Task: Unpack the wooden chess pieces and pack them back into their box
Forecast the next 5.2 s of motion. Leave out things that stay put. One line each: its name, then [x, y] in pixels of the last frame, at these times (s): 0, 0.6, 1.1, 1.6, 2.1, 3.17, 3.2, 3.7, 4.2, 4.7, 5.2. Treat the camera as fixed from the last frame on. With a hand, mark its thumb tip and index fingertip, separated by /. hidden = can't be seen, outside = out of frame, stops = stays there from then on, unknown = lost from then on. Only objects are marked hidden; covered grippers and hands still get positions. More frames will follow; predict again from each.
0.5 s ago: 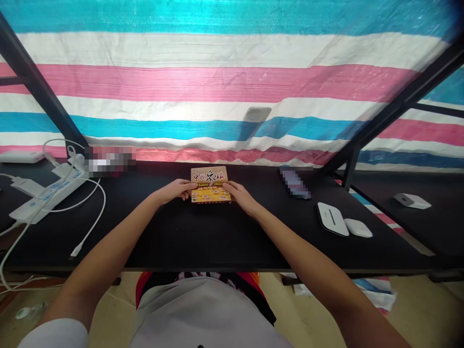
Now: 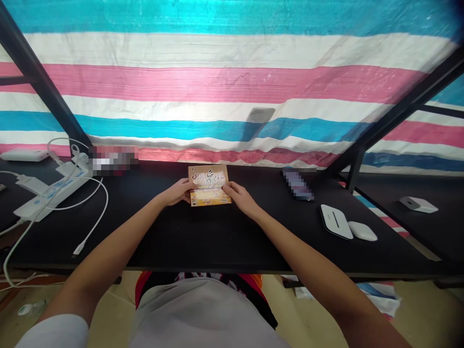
yellow Chinese chess box: [210, 186] [214, 185] [213, 188] [211, 184] [220, 182] [213, 185] [212, 184] [211, 183] [212, 182] [212, 188] [211, 180]
left hand: [199, 187]/[203, 185] [207, 178]/[209, 189] [203, 180]/[197, 175] [202, 178]/[200, 185] [217, 187]/[220, 178] [204, 182]/[199, 186] [204, 182]/[199, 185] [205, 177]/[204, 178] [209, 184]/[211, 176] [209, 189]/[211, 182] [201, 179]/[198, 178]
right hand: [223, 186]/[221, 192] [217, 192]/[212, 183] [223, 186]/[218, 182] [223, 185]/[221, 185] [221, 183]/[212, 179] [221, 185]/[215, 186] [221, 185]/[215, 186] [219, 185]/[218, 186] [218, 184]/[215, 183] [220, 186]/[215, 188] [223, 185]/[222, 183]

